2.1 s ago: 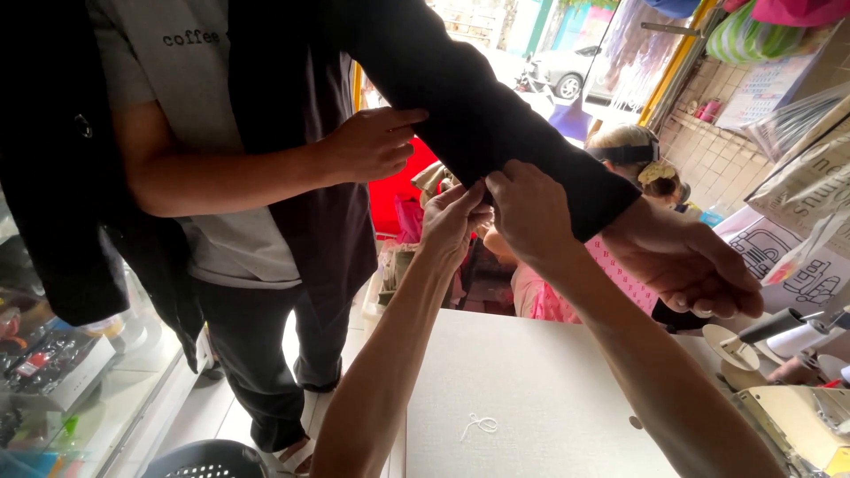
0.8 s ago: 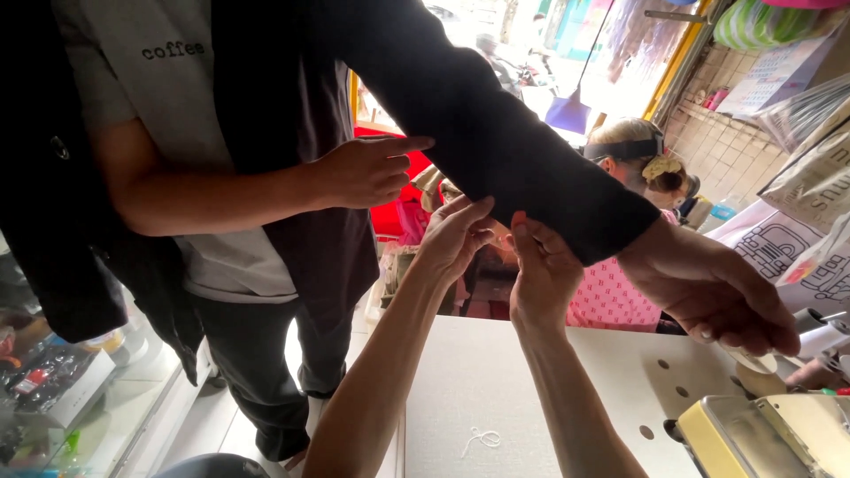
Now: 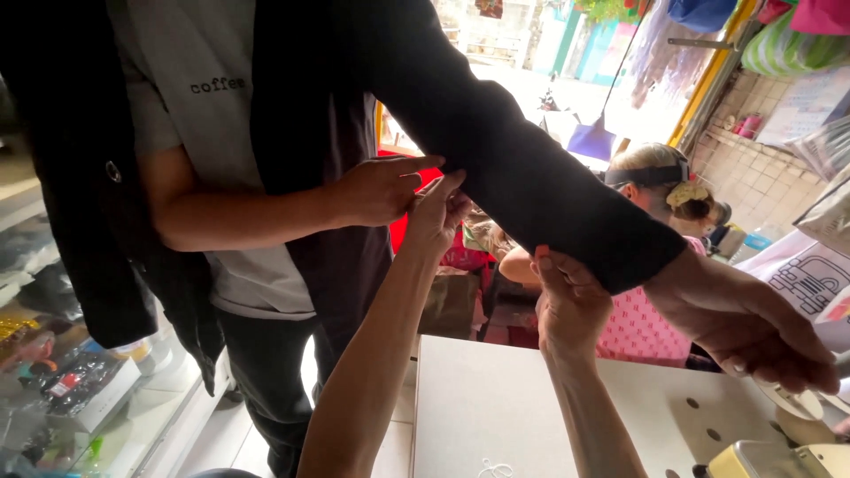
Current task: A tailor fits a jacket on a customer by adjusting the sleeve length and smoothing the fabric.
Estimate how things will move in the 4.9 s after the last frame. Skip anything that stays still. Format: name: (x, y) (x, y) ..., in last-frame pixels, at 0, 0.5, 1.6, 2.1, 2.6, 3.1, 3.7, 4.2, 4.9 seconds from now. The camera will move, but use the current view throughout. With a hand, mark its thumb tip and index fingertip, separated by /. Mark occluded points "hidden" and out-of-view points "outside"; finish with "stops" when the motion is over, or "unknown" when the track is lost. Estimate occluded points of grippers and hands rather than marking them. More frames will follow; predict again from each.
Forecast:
left hand: (464, 171)/(457, 182) (468, 173)/(469, 179) (460, 180)/(456, 183) (457, 181)/(456, 185) (454, 179)/(454, 184) (458, 182)/(454, 187) (455, 181)/(453, 184) (436, 152)/(435, 160) (408, 111)/(405, 122)
right hand: (540, 258)/(542, 253) (542, 257)/(545, 253) (473, 212)/(478, 216) (463, 194)/(465, 191) (461, 204)/(466, 190) (472, 247)/(472, 252) (470, 190)/(471, 193) (485, 214)/(486, 214) (490, 218)/(495, 226)

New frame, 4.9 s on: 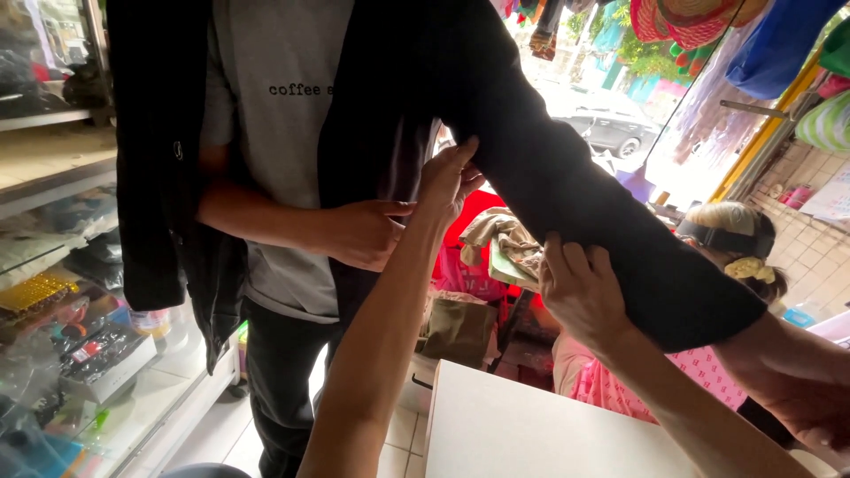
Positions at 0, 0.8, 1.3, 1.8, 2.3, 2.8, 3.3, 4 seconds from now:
left hand: (477, 139)/(471, 149) (452, 100)/(451, 116) (442, 102)/(439, 119) (376, 176)/(380, 198) (488, 159)/(471, 171) (449, 91)/(474, 104) (435, 104)/(460, 112) (453, 134)/(439, 151)
right hand: (553, 253)/(556, 261) (562, 261)/(562, 260) (569, 258)/(565, 260) (569, 254)/(570, 263) (557, 257)/(568, 260) (702, 184)/(706, 193) (587, 296)/(588, 297) (521, 312)/(525, 312)

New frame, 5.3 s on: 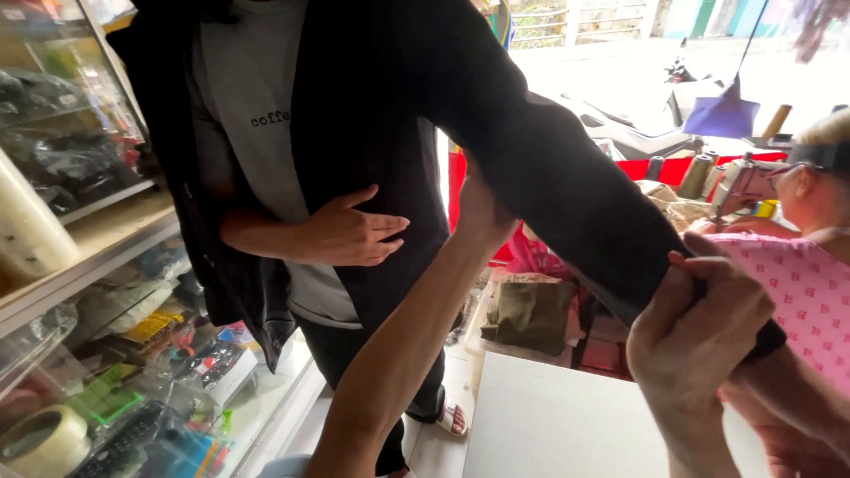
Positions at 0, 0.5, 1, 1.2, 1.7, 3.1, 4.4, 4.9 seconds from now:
small orange tailor's chalk: (673, 255) (718, 242) (688, 226) (658, 218) (604, 220) (504, 177) hidden hidden
left hand: (468, 142)/(511, 138) (511, 181)/(505, 179) (490, 159)/(484, 162) (488, 162)/(484, 166) (501, 172)/(493, 163) (512, 182)/(504, 173) (492, 164)/(481, 145) (490, 170)/(480, 147)
right hand: (690, 268)/(688, 269) (734, 251)/(739, 248) (699, 233)/(710, 228) (670, 223)/(675, 218) (614, 217)/(618, 226) (514, 182)/(524, 183) (477, 161)/(493, 156) (466, 153)/(478, 150)

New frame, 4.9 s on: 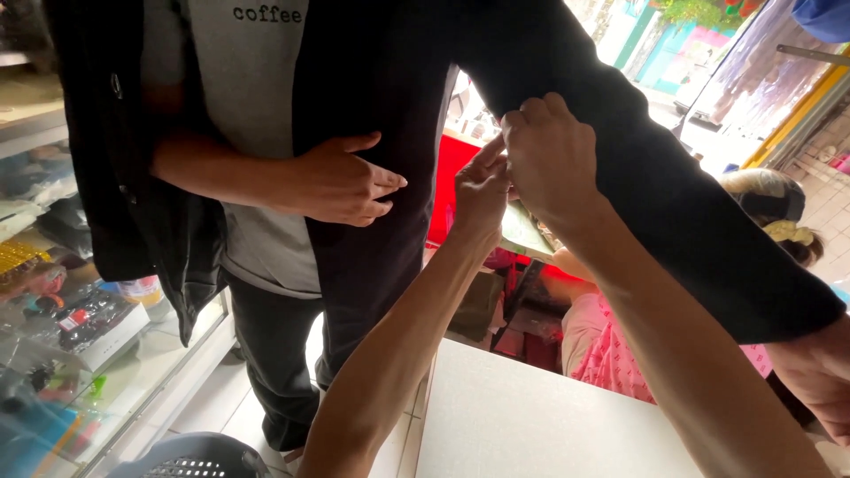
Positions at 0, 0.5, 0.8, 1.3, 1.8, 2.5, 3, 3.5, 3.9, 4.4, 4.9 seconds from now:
small orange tailor's chalk: hidden (562, 105) (589, 168) hidden hidden hidden (556, 181) (544, 146) (534, 115) (528, 135) (530, 138)
left hand: (515, 158)/(508, 130) (529, 157)/(518, 142) (550, 174)/(546, 176) (543, 176)/(540, 176) (547, 176)/(543, 180) (543, 173)/(539, 178) (540, 171)/(536, 169) (538, 171)/(518, 140) (506, 105)/(496, 109) (518, 111)/(502, 114) (518, 114)/(507, 113)
right hand: (508, 134)/(520, 134) (570, 104)/(574, 117) (608, 165)/(589, 158) (586, 259)/(554, 186) (585, 257)/(550, 183) (585, 254)/(553, 182) (568, 185)/(562, 179) (502, 152)/(491, 150) (546, 117)/(539, 114) (542, 140)/(537, 135) (545, 145)/(538, 140)

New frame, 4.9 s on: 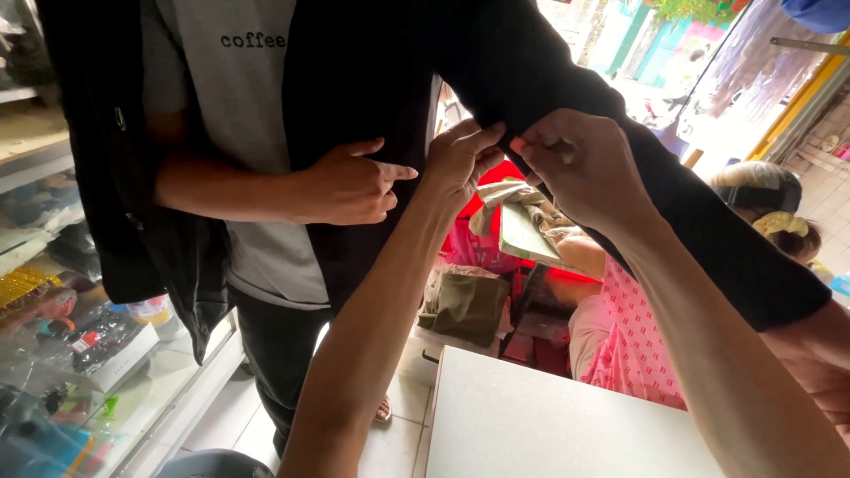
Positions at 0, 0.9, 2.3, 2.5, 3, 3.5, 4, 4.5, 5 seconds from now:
small orange tailor's chalk: (517, 145) (481, 116) (482, 126) (528, 146) (738, 236) (731, 466) (701, 397) (723, 410) (762, 388)
left hand: (507, 122)/(497, 121) (490, 122)/(489, 117) (473, 123)/(480, 124) (475, 123)/(479, 125) (572, 200)/(559, 206) (703, 301)/(679, 306) (684, 314)/(667, 318) (676, 319)/(664, 335) (684, 323)/(664, 341)
right hand: (532, 151)/(525, 147) (498, 114)/(494, 129) (494, 130)/(495, 134) (499, 137)/(500, 143) (762, 238)/(762, 250) (733, 464)/(739, 461) (700, 407)/(703, 411) (724, 416)/(717, 416) (771, 397)/(770, 393)

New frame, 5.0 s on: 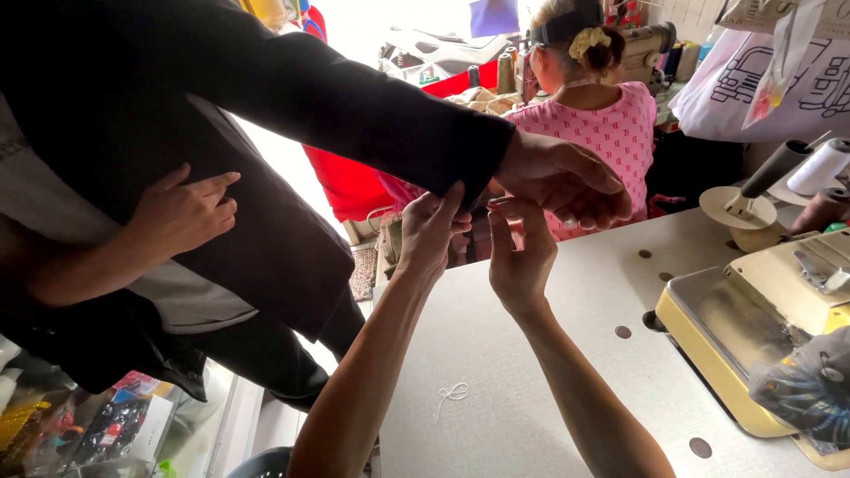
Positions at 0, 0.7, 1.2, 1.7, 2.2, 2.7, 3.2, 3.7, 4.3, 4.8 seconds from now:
small orange tailor's chalk: (491, 207) (496, 208) (499, 207) (487, 206) (496, 261) (525, 301) (534, 302) (523, 306) (520, 312) (501, 329)
left hand: (460, 182)/(461, 202) (470, 184)/(466, 202) (472, 185)/(475, 204) (472, 191)/(475, 212) (472, 193)/(475, 208) (478, 200)/(472, 212) (452, 222)/(447, 224) (418, 235)/(418, 239) (439, 326)/(418, 305) (437, 334)/(421, 315)
right hand: (500, 210)/(497, 208) (505, 209)/(501, 211) (506, 209)/(503, 210) (492, 209)/(489, 207) (495, 265)/(500, 265) (525, 313)/(525, 300) (536, 306)/(535, 301) (528, 311)/(525, 307) (519, 312)/(517, 308) (502, 331)/(498, 326)

